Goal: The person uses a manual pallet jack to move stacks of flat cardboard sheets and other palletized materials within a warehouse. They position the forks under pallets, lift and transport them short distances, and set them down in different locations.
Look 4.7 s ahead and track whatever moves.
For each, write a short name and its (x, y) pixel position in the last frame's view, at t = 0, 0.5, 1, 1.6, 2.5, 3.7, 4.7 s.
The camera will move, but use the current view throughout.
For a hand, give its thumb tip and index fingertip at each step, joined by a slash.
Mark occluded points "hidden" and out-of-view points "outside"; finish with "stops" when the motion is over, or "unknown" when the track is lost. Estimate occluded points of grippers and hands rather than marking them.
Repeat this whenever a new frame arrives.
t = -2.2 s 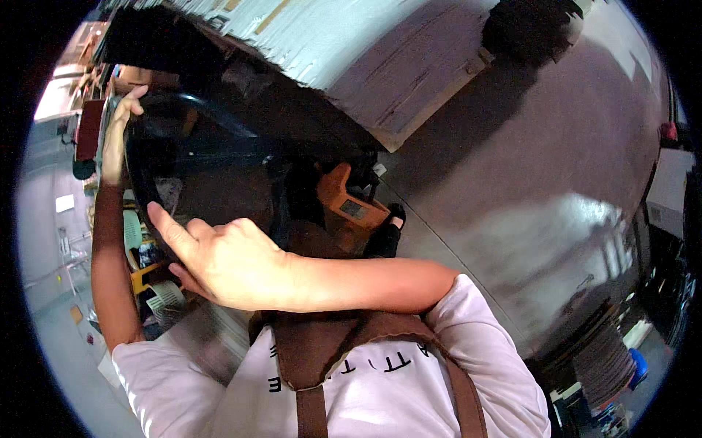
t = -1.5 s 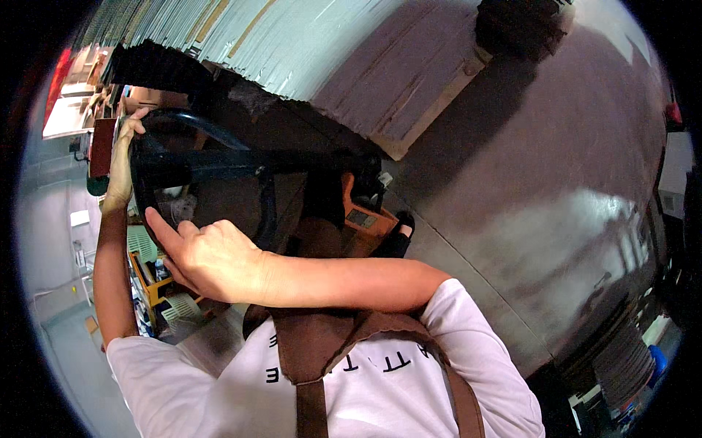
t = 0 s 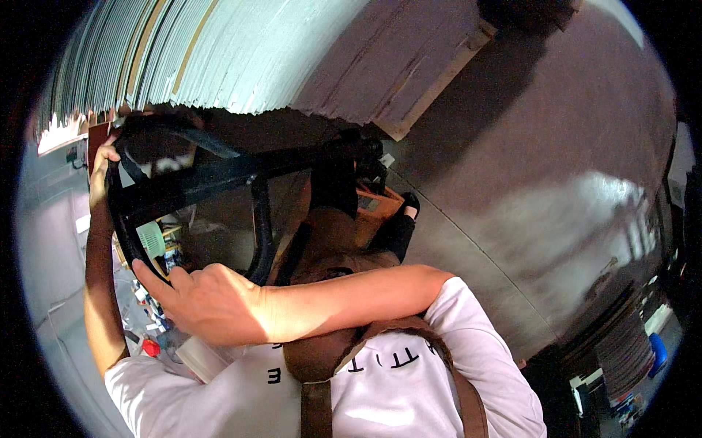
orange manual pallet jack with black handle: (367, 192) (285, 216) (268, 299) (302, 295) (286, 318) (242, 368) (209, 363)
left hand: (103, 159)/(113, 158) (120, 153)/(128, 151) (267, 283)/(194, 240) (256, 230)/(225, 244) (207, 322)/(210, 331) (218, 354)/(219, 360) (215, 351)/(217, 357)
right hand: (176, 311)/(143, 260) (184, 306)/(153, 252) (80, 120)/(103, 99) (99, 152)/(118, 167) (123, 281)/(132, 268) (184, 323)/(172, 328) (177, 325)/(169, 323)

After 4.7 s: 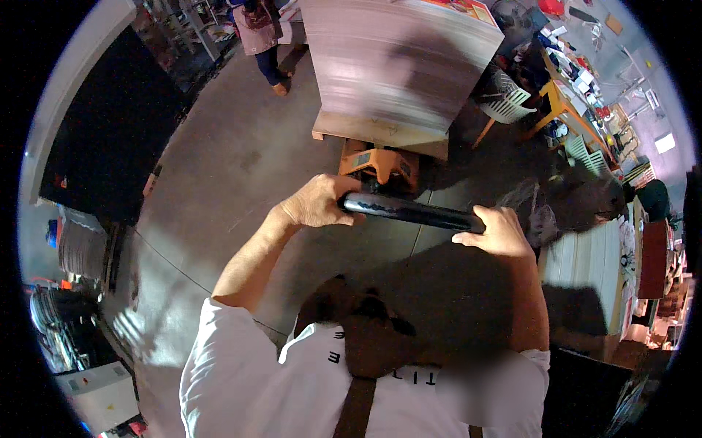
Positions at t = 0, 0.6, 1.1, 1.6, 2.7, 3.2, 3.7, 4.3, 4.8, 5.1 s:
orange manual pallet jack with black handle: (381, 165) (355, 193) (338, 213) (338, 222) (300, 214) (302, 216) (303, 223) (305, 221) (305, 218) (332, 203)
left hand: (358, 220)/(357, 200) (328, 286)/(329, 276) (319, 329)/(314, 329) (305, 369)/(304, 359) (307, 367)/(313, 350) (311, 360)/(315, 341) (311, 361)/(317, 341) (297, 362)/(301, 347) (282, 362)/(286, 347) (278, 379)/(282, 374)
right hand: (456, 238)/(483, 224) (414, 318)/(440, 307) (390, 370)/(413, 359) (388, 372)/(396, 375) (400, 365)/(401, 371) (405, 357)/(409, 356) (401, 355)/(400, 360) (383, 367)/(384, 364) (358, 366)/(362, 369) (326, 391)/(332, 394)

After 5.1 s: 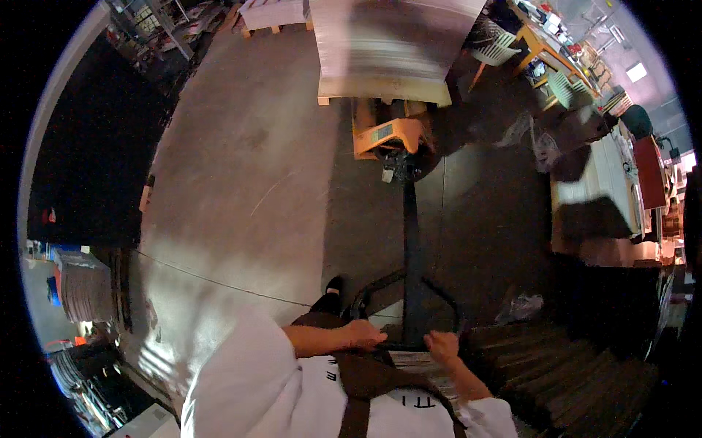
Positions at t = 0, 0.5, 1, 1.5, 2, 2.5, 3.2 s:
orange manual pallet jack with black handle: (393, 135) (408, 137) (409, 137) (406, 133) (421, 137) (412, 130) (414, 131)
left hand: (375, 342)/(378, 335) (398, 328)/(400, 309) (378, 336)/(384, 322) (363, 353)/(374, 343) (392, 330)/(397, 308) (362, 355)/(368, 346) (363, 356)/(367, 346)
right hand: (429, 337)/(435, 339) (465, 310)/(473, 311) (438, 328)/(442, 328) (412, 347)/(418, 347) (458, 316)/(467, 311) (409, 350)/(414, 349) (405, 350)/(410, 348)

